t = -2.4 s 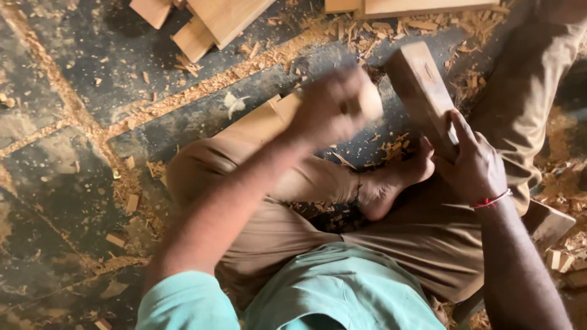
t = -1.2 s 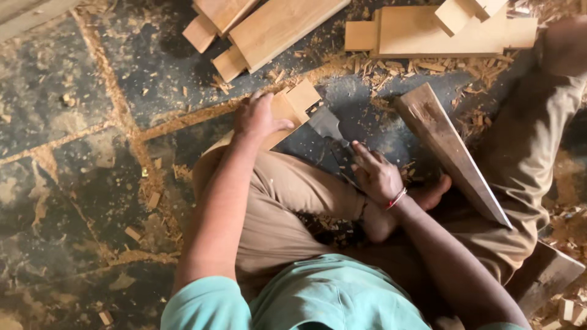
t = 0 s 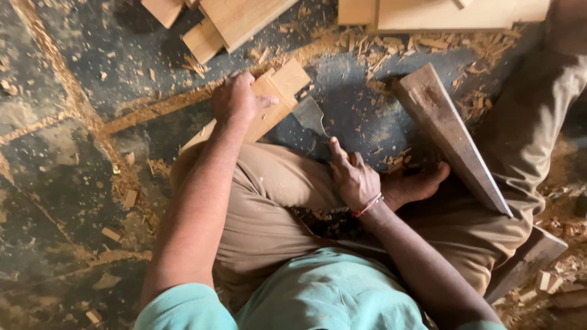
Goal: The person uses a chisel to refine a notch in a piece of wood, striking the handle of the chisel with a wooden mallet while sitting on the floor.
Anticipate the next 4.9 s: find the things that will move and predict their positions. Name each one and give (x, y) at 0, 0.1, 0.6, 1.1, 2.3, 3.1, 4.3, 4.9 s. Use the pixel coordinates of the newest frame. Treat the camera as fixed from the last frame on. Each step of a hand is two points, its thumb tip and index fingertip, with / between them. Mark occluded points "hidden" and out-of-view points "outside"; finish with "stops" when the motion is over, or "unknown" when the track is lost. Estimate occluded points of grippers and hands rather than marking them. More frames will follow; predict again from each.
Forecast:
wide chisel with wooden handle: (330, 140) (330, 138) (345, 127) (333, 134) (333, 129) (335, 127) (320, 115) (313, 108)
right hand: (334, 167)/(335, 138) (334, 166)/(334, 137) (348, 151)/(348, 126) (335, 159)/(336, 134) (340, 154)/(336, 129) (339, 153)/(339, 126) (329, 148)/(327, 121) (326, 142)/(321, 118)

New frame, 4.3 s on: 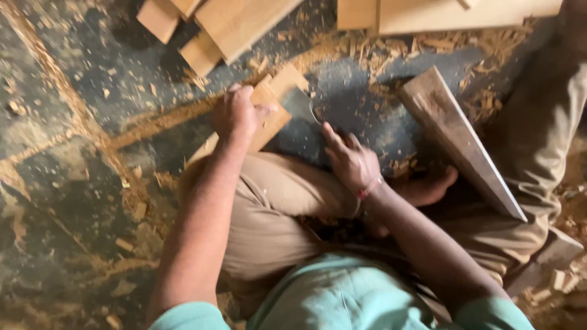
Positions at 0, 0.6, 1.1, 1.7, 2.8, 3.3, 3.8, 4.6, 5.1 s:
wide chisel with wooden handle: (322, 125) (315, 118) (324, 129) (316, 119) (315, 121) (300, 103) (332, 147) (317, 128) (307, 115)
right hand: (331, 157)/(329, 131) (328, 152)/(322, 128) (324, 146)/(319, 120) (323, 144)/(317, 117) (325, 145)/(321, 119) (315, 133)/(309, 103) (341, 168)/(336, 143) (326, 153)/(320, 128) (319, 146)/(314, 120)

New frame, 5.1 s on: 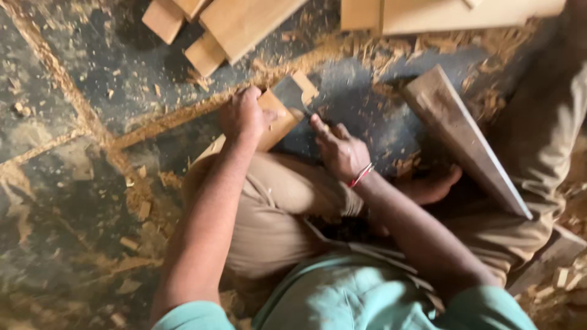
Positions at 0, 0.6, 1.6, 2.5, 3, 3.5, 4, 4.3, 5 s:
wide chisel with wooden handle: (309, 116) (313, 116) (307, 113) (341, 148) (338, 145) (344, 122) (335, 141) (336, 141) (333, 133)
right hand: (322, 146)/(316, 121) (327, 150)/(321, 124) (322, 144)/(315, 119) (351, 174)/(344, 148) (344, 168)/(340, 144) (346, 154)/(346, 127) (344, 166)/(338, 142) (342, 162)/(337, 138) (336, 152)/(329, 127)

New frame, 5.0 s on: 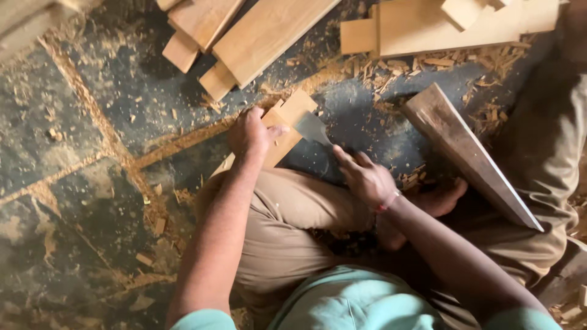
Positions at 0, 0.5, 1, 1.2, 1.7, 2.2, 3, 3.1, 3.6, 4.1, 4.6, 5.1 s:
wide chisel with wooden handle: (334, 148) (304, 121) (320, 137) (366, 174) (404, 186) (403, 187) (407, 189) (406, 191) (291, 142) (318, 141) (325, 134) (335, 139)
dark tapered wooden mallet: (466, 151) (466, 151) (466, 151) (466, 151) (466, 151) (466, 151) (466, 151) (466, 151) (466, 151) (478, 150) (480, 150) (445, 184)
light wooden board with notched tenon end: (271, 138) (268, 136) (275, 143) (276, 141) (275, 130) (260, 135) (278, 150) (285, 154) (251, 182) stops
left hand: (287, 131)/(260, 115) (287, 131)/(262, 117) (290, 132)/(265, 116) (290, 133)/(265, 117) (291, 158)/(269, 109) (276, 146)/(259, 116) (281, 152)/(262, 140) (297, 148)/(284, 126) (327, 165)/(309, 142) (346, 162)/(334, 142) (354, 152)/(345, 120) (355, 152)/(342, 130)
right hand: (338, 167)/(329, 142) (324, 156)/(317, 129) (331, 159)/(323, 133) (378, 199)/(372, 171) (397, 215)/(414, 186) (393, 213)/(407, 186) (408, 218)/(410, 189) (415, 219)/(407, 188) (428, 188)/(435, 160) (484, 199)/(525, 165) (466, 241)/(504, 186) (433, 269)/(479, 220)

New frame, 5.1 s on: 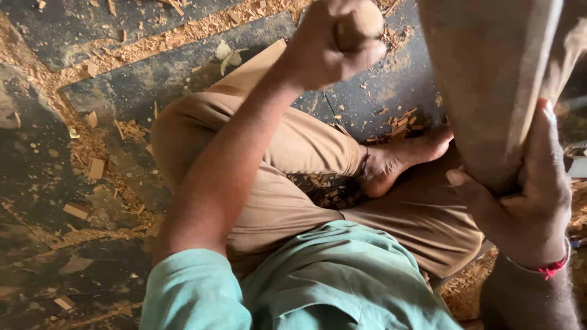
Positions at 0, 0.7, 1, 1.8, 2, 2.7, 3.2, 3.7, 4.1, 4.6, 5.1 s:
wide chisel with wooden handle: (356, 27) (369, 38) (369, 25) (375, 21) (374, 32) (381, 35) (376, 39) (357, 10) (272, 58) (310, 35) (328, 55)
dark tapered wooden mallet: (491, 73) (456, 67) (464, 61) (504, 70) (460, 67) (466, 65) (461, 59) (501, 89) (490, 126) (477, 131) (479, 123)
light wooden board with notched tenon end: (254, 72) (254, 72) (254, 72) (254, 72) (254, 72) (254, 72) (254, 72) (254, 72) (278, 83) (277, 93) (277, 93)
left hand: (377, 48)/(368, 15) (385, 52)/(373, 41) (378, 43)/(364, 33) (391, 41)/(389, 17) (388, 46)/(374, 42) (388, 56)/(378, 45) (392, 58)/(383, 40) (364, 36)/(346, 11) (284, 84)/(256, 54) (335, 57)/(307, 31) (367, 70)/(341, 61)
right hand: (459, 171)/(541, 99) (450, 146)/(511, 88) (453, 149)/(523, 87) (472, 159)/(562, 96) (456, 150)/(525, 87) (453, 145)/(515, 86) (451, 155)/(515, 96) (457, 190)/(521, 141) (456, 188)/(495, 150) (448, 193)/(482, 156) (445, 190)/(474, 149)

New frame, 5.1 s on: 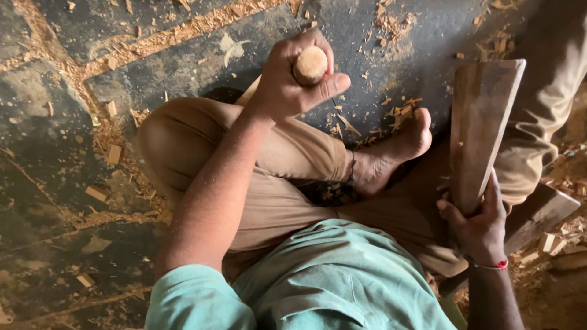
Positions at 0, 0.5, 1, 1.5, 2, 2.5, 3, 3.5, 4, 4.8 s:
wide chisel with wooden handle: (309, 67) (310, 66) (300, 54) (321, 61) (328, 65) (327, 74) (330, 76) (324, 88) (323, 78) (320, 85)
dark tapered wooden mallet: (480, 133) (472, 113) (428, 119) (400, 104) (394, 103) (391, 108) (430, 111) (392, 109) (406, 115) (382, 106)
left hand: (347, 83)/(325, 72) (343, 78)/(321, 69) (335, 56)/(299, 67) (350, 66)/(319, 75) (348, 74)/(333, 76) (353, 83)/(336, 76) (352, 85)/(337, 71) (352, 92)/(344, 84) (342, 83)/(330, 76) (346, 89)/(329, 89)
right hand: (440, 202)/(473, 161) (435, 203)/(496, 149) (418, 197)/(480, 135) (416, 169)/(450, 106) (416, 166)/(442, 96) (413, 171)/(442, 106) (434, 190)/(486, 132) (425, 183)/(449, 126) (429, 190)/(464, 135) (423, 177)/(442, 126)

